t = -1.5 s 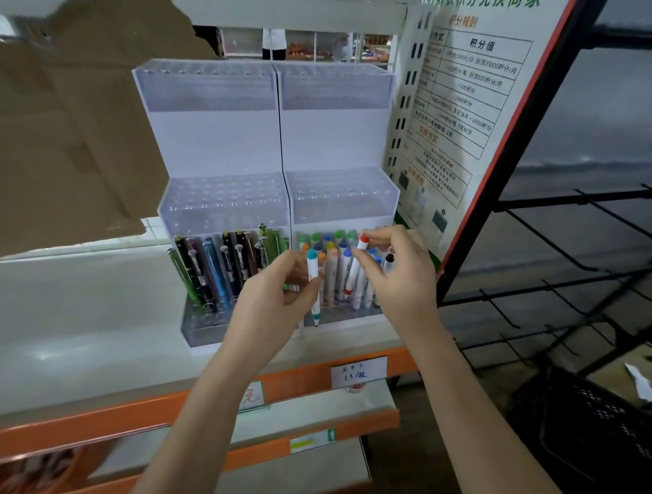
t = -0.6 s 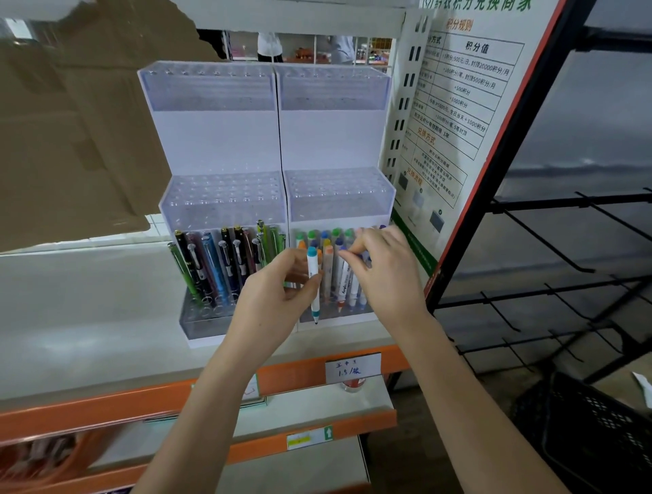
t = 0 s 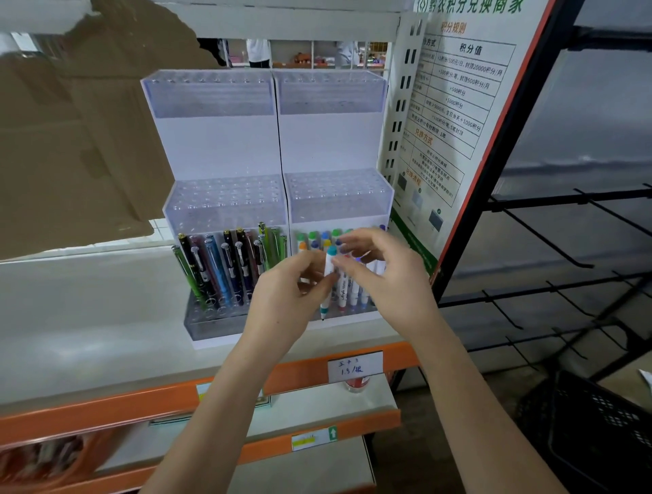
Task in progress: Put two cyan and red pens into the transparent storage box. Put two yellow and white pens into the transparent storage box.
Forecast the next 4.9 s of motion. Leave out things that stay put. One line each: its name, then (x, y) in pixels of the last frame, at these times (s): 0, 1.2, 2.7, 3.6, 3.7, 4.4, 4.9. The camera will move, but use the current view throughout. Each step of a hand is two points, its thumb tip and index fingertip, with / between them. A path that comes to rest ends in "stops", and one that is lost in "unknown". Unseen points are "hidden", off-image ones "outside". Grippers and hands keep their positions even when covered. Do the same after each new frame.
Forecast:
left hand: (330, 273)/(332, 266) (305, 309)/(303, 301) outside outside outside outside outside
right hand: (334, 256)/(336, 240) (326, 253)/(339, 266) outside outside outside outside outside

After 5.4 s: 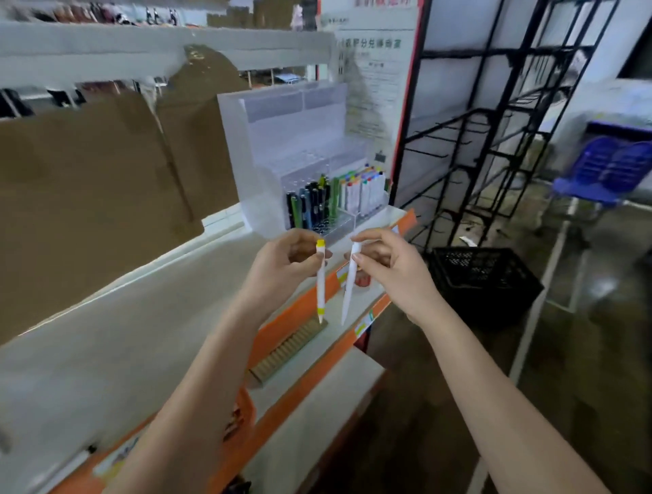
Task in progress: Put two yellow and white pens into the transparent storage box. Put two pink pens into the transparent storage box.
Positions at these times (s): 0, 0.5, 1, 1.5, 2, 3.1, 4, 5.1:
white pen with yellow cap: (321, 280) (369, 206) (365, 187) (364, 192) (361, 194) (357, 192) (358, 201) (358, 201)
white pen with white cap: (349, 282) (397, 210) (380, 175) (365, 182) (362, 202) stops
left hand: (323, 253)/(327, 245) (372, 186)/(376, 178) (364, 169)/(366, 165) (358, 179)/(362, 169) (356, 180)/(358, 173) (364, 210)/(359, 216) (290, 253)/(288, 255) outside
right hand: (352, 252)/(349, 239) (401, 191)/(401, 180) (382, 161)/(383, 152) (365, 169)/(361, 164) (360, 182)/(358, 186) (356, 183)/(352, 174) (308, 236)/(296, 237) outside

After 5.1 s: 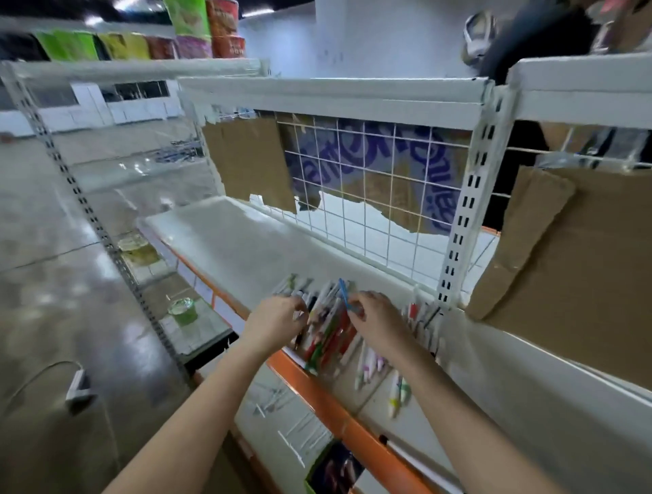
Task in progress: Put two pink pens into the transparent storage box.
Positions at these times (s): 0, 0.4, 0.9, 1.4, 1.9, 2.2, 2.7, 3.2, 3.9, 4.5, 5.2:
white pen with light pink cap: hidden hidden hidden (396, 316) outside hidden hidden hidden hidden hidden hidden
white pen with pale lilac-pink cap: hidden hidden hidden (340, 268) outside hidden hidden hidden hidden hidden hidden
left hand: (305, 309)/(304, 306) (287, 271)/(283, 271) (304, 265)/(303, 266) (388, 278)/(396, 273) outside unknown
right hand: (349, 306)/(348, 297) (328, 276)/(333, 278) (327, 267)/(329, 280) (413, 291)/(409, 291) outside unknown

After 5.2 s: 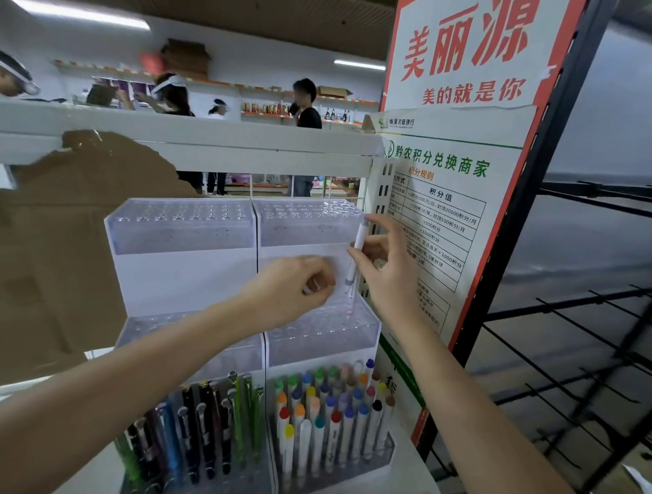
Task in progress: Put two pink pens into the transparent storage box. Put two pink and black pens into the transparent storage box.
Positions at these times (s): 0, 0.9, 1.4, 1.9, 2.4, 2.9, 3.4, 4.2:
white pen with pale lilac-pink cap: (356, 253) (342, 288) stops
left hand: (332, 286)/(332, 284) (336, 300)/(333, 301) (329, 300)/(327, 300) (190, 312)/(187, 305) outside outside outside outside
right hand: (348, 248)/(364, 218) (334, 257)/(346, 259) (341, 270)/(344, 257) (222, 311)/(215, 292) outside outside outside outside

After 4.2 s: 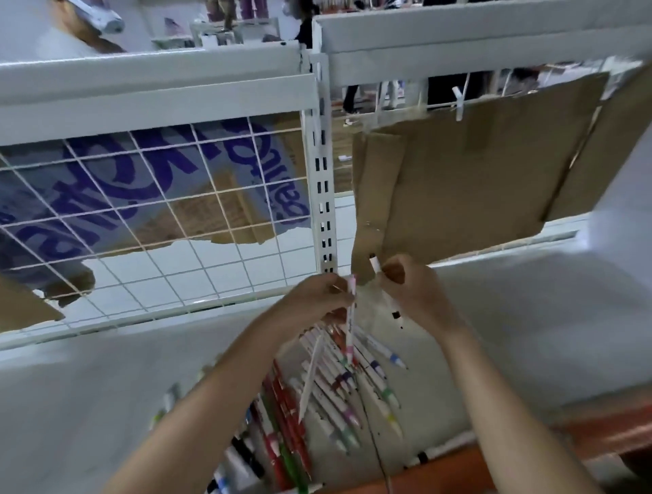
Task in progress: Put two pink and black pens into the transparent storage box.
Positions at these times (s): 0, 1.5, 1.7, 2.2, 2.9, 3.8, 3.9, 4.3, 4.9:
white pen with bright pink cap: (350, 318) outside outside outside outside outside outside outside outside
white pen with black cap: (387, 290) outside outside outside outside stops
left hand: (353, 299)/(353, 299) outside outside outside outside outside outside outside outside
right hand: (377, 274)/(379, 271) outside outside outside outside outside outside outside outside

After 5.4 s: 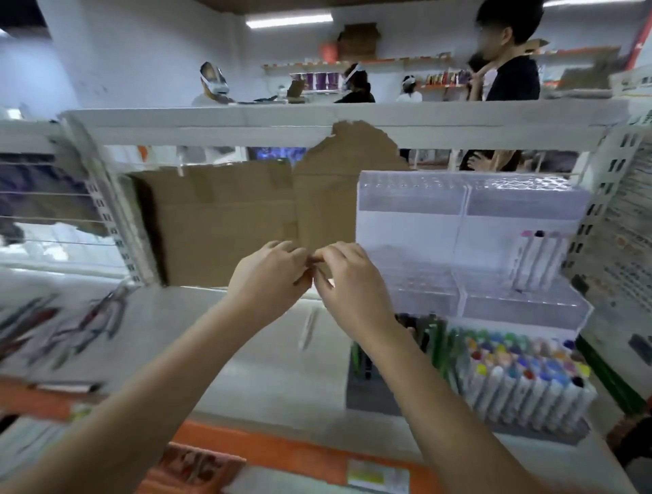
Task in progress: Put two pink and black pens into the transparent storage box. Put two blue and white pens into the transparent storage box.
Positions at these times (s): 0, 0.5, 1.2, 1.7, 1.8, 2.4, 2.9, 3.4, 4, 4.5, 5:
white pen with blue cap: hidden hidden hidden (119, 332) (124, 333) (170, 348) (345, 486) (524, 293) (532, 232) (489, 223) (491, 223)
all-white pen with black lettering: (308, 328) (308, 328) (255, 329) (140, 332) (136, 335) (189, 384) outside (621, 334) (568, 236) (531, 224) (506, 249)
left hand: (309, 267)/(304, 266) (155, 343)/(163, 341) (126, 318)/(133, 317) (129, 303)/(126, 306) (135, 303)/(132, 311) (181, 332)/(188, 322) (366, 466)/(382, 453) (536, 273)/(547, 258) (539, 213)/(550, 202) (492, 209)/(498, 197) (491, 207)/(503, 195)
right hand: (316, 267)/(316, 262) (254, 334)/(255, 331) (249, 321)/(254, 312) (140, 321)/(140, 313) (138, 324)/(137, 314) (196, 364)/(204, 349) outside (626, 314)/outside (569, 223)/(591, 189) (527, 216)/(540, 187) (509, 227)/(513, 225)

